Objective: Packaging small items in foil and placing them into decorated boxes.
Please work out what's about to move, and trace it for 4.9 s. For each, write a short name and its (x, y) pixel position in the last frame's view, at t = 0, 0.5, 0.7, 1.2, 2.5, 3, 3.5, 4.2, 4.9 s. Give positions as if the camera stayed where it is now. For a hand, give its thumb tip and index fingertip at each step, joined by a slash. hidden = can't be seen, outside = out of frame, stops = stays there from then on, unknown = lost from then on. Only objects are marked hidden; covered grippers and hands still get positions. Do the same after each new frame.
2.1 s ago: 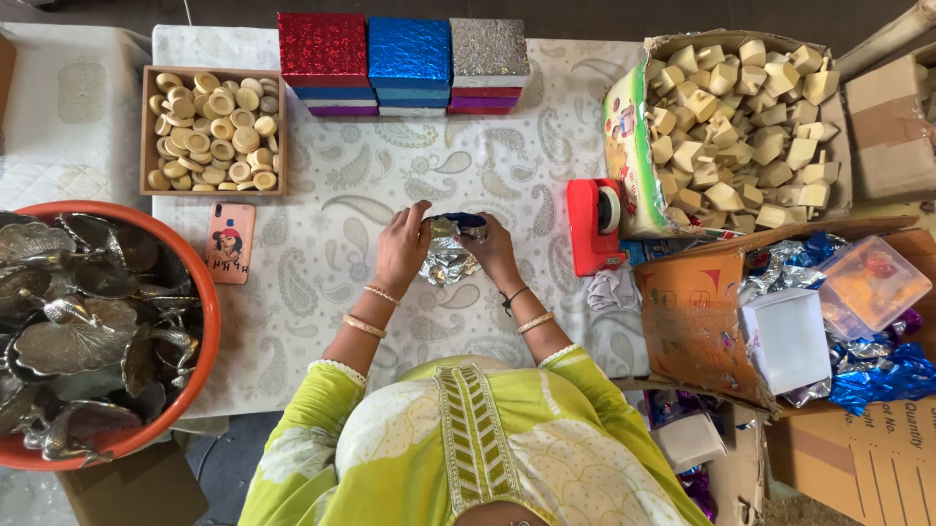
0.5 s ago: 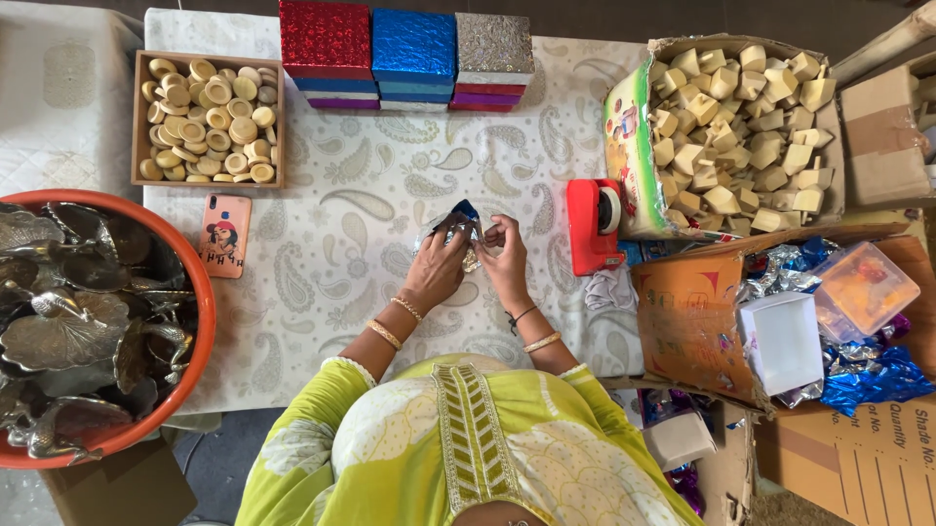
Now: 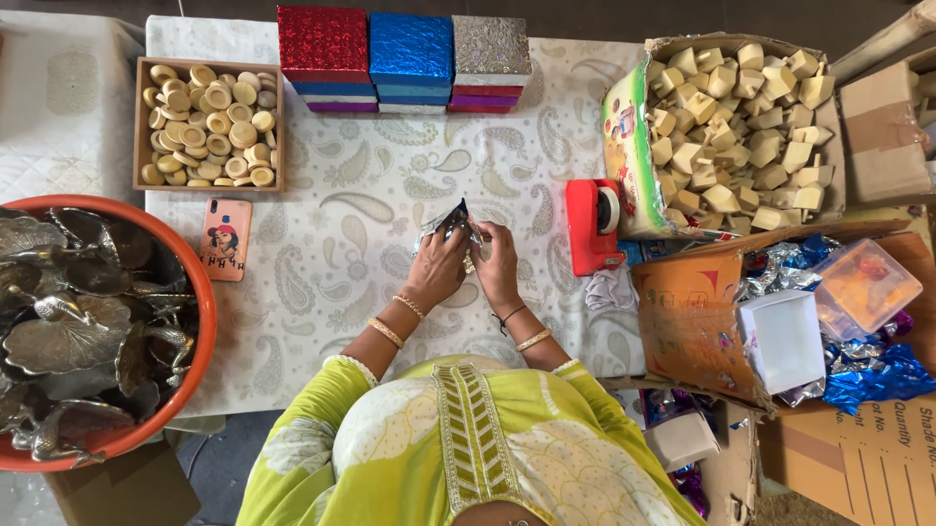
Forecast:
left hand: (460, 265)/(465, 238) (458, 265)/(464, 237) (459, 265)/(464, 232) (453, 259)/(455, 225) (453, 270)/(460, 242) (453, 269)/(462, 236) (448, 270)/(458, 250) (434, 226)/(426, 219) (438, 234)/(435, 228)
right hand: (474, 243)/(480, 223) (472, 241)/(477, 222) (476, 242)/(480, 222) (473, 242)/(468, 223) (454, 217)/(453, 209) (476, 220)/(473, 221) (475, 247)/(455, 228) (468, 251)/(457, 236) (468, 252)/(460, 241)

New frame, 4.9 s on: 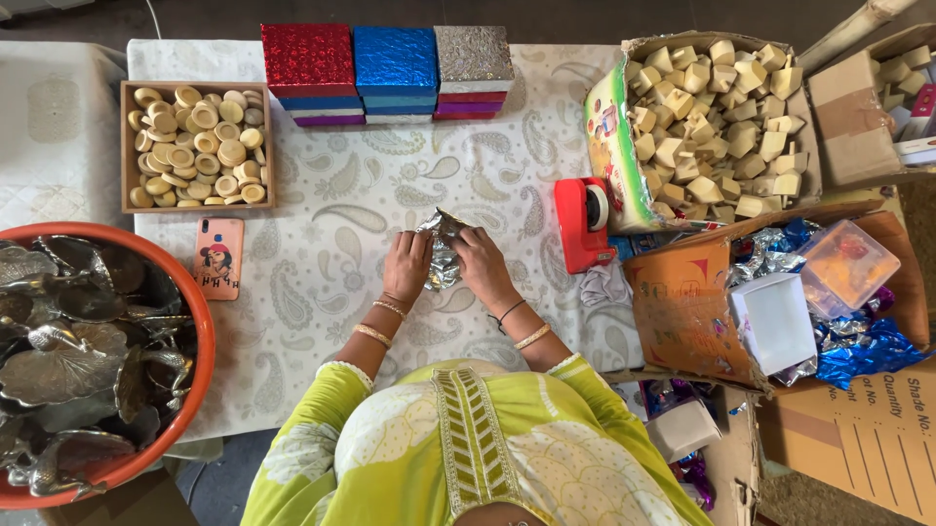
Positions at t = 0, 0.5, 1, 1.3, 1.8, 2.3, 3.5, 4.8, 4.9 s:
left hand: (431, 240)/(428, 235) (426, 236)/(424, 231) (436, 249)/(438, 236) (444, 258)/(444, 231) (447, 267)/(447, 241) (447, 269)/(447, 234) (449, 271)/(450, 236) (440, 231)/(436, 203) (441, 227)/(438, 206)
right hand: (462, 256)/(453, 246) (462, 255)/(446, 237) (465, 254)/(452, 234) (465, 245)/(460, 220) (449, 232)/(452, 222) (462, 235)/(466, 222) (452, 225)/(453, 209) (454, 225)/(463, 207) (455, 224)/(463, 211)

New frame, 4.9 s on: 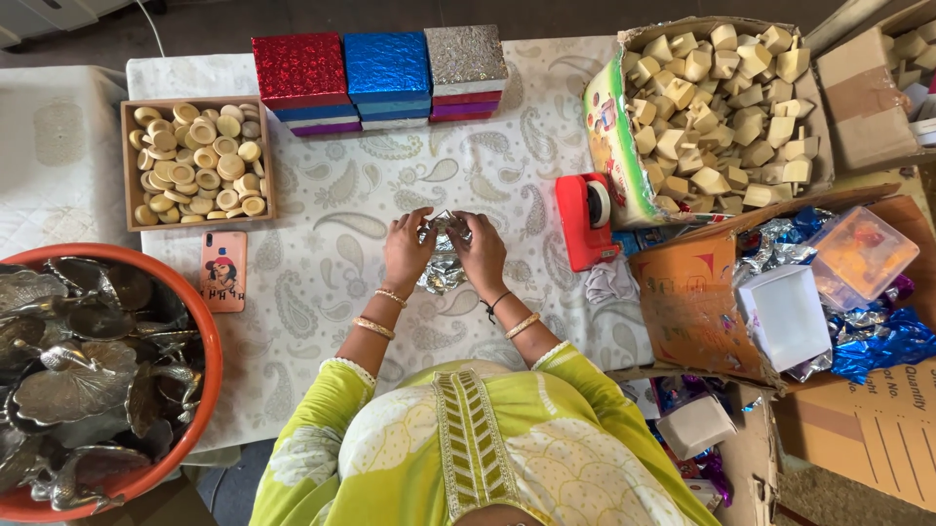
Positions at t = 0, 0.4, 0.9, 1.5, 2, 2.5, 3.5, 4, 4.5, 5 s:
left hand: (435, 231)/(431, 210) (430, 227)/(431, 221) (431, 232)/(436, 227) (440, 241)/(439, 222) (434, 250)/(439, 244) (431, 265)/(435, 246) (424, 264)/(447, 244) stops
right hand: (447, 228)/(455, 215) (452, 228)/(454, 217) (459, 231)/(456, 225) (448, 238)/(453, 220) (459, 245)/(458, 239) (461, 261)/(452, 242) (619, 243)/(623, 236) (607, 240)/(609, 239) (617, 249)/(620, 242) (611, 260)/(613, 260)

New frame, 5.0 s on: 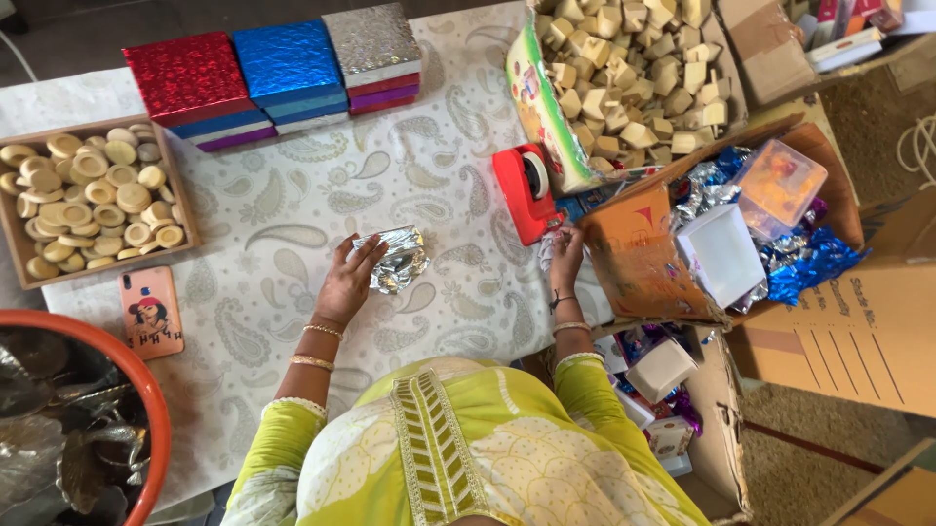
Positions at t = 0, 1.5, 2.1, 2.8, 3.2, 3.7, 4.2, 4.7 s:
small box wrapped in silver and blue foil: (396, 257) (387, 264) (395, 257) (402, 226) (400, 233) (390, 235) (387, 229) (385, 224)
left hand: (363, 272)/(385, 245) (367, 274)/(382, 252) (383, 267)/(379, 237) (360, 229)/(351, 217) (366, 261)/(348, 236) (382, 251)/(368, 214) (377, 240)/(367, 215) (370, 220)/(364, 215)
right hand: (559, 230)/(561, 230) (387, 246)/(394, 232) (405, 244)/(407, 228) (404, 282)/(400, 279) (413, 248)/(415, 218) (403, 236)/(394, 209) (396, 236)/(393, 210) (384, 228)/(393, 216)

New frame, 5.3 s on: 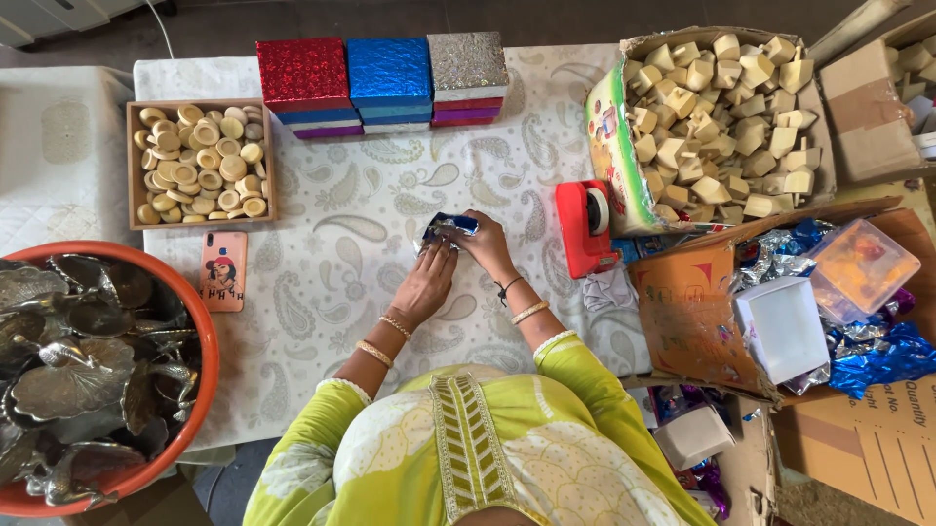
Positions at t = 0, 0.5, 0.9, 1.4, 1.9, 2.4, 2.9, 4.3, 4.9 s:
left hand: (445, 275)/(452, 248) (448, 270)/(449, 235) (448, 271)/(451, 233) (445, 268)/(453, 233) (445, 273)/(455, 239) (446, 272)/(456, 233) (444, 266)/(450, 230) (421, 232)/(403, 221) (420, 244)/(413, 244)
right hand: (446, 232)/(454, 227) (452, 225)/(459, 219) (453, 220)/(456, 212) (463, 232)/(465, 213) (465, 233)/(473, 218) (477, 232)/(479, 224) (462, 241)/(462, 229) (438, 248)/(441, 234) (441, 245)/(441, 236)

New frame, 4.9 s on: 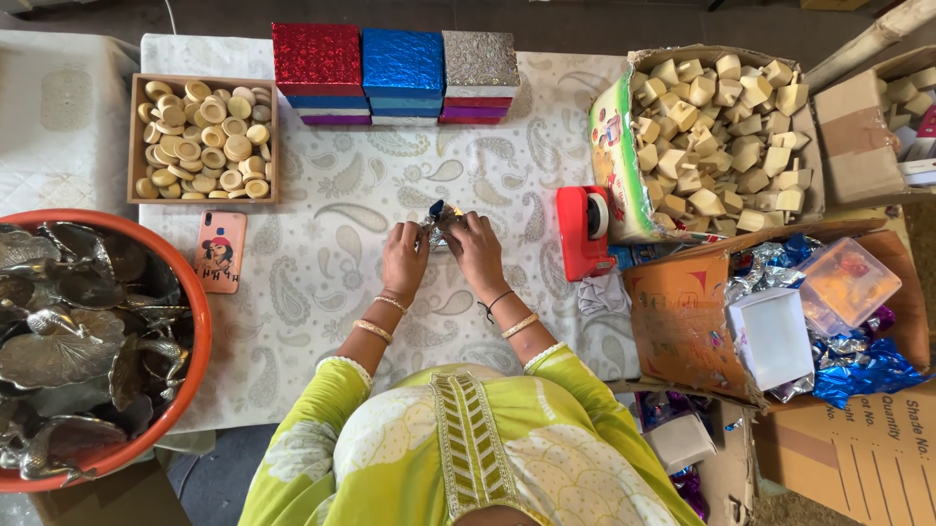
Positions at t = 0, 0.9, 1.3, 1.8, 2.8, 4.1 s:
left hand: (424, 234)/(418, 233) (427, 252)/(438, 232) (430, 255)/(441, 230) (437, 256)/(451, 239) (438, 246)/(436, 223) (437, 251)/(447, 229)
right hand: (447, 236)/(448, 227) (448, 236)/(448, 222) (455, 236)/(459, 216) (456, 229)/(462, 215) (457, 237)/(454, 218) (457, 215)/(459, 210)

